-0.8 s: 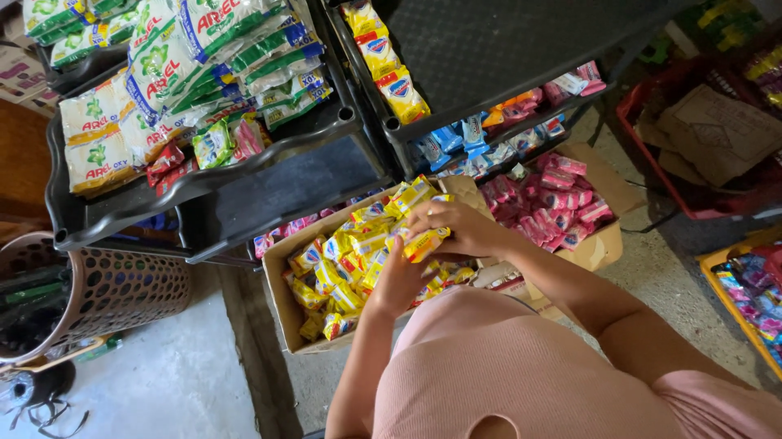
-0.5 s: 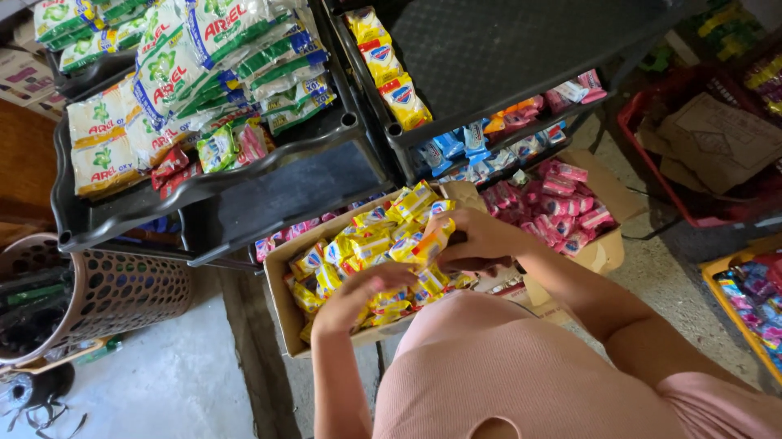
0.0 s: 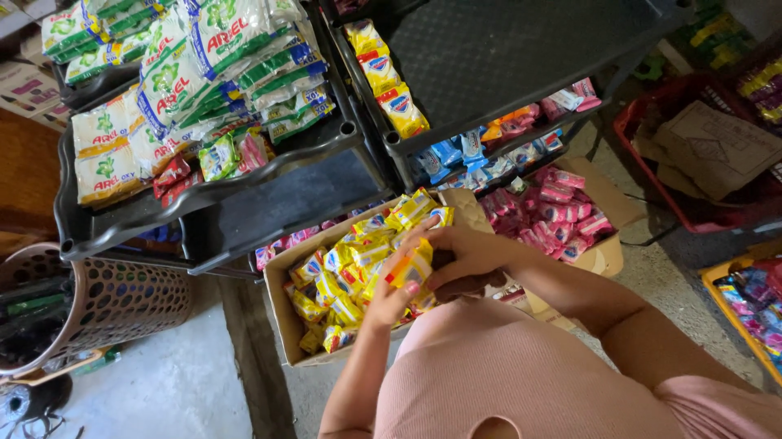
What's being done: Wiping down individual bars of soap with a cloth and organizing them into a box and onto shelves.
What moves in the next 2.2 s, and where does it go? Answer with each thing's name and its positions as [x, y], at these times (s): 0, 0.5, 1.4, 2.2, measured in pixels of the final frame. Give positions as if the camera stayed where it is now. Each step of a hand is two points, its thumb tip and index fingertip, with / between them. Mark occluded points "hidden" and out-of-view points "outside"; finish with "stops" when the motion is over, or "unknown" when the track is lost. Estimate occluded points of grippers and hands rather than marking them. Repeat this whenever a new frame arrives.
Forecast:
yellow wrapped soap bar: [409, 268] [397, 253] [413, 264] [393, 274]
brown wiping cloth: [464, 283] [444, 249] [418, 229] [443, 235]
left hand: [425, 294]/[436, 235] [359, 239]/[368, 199] [383, 236]/[420, 224] [382, 266]/[381, 216]
right hand: [433, 296]/[424, 279] [433, 249]/[433, 219] [396, 230]/[405, 224] [439, 180]/[432, 188]

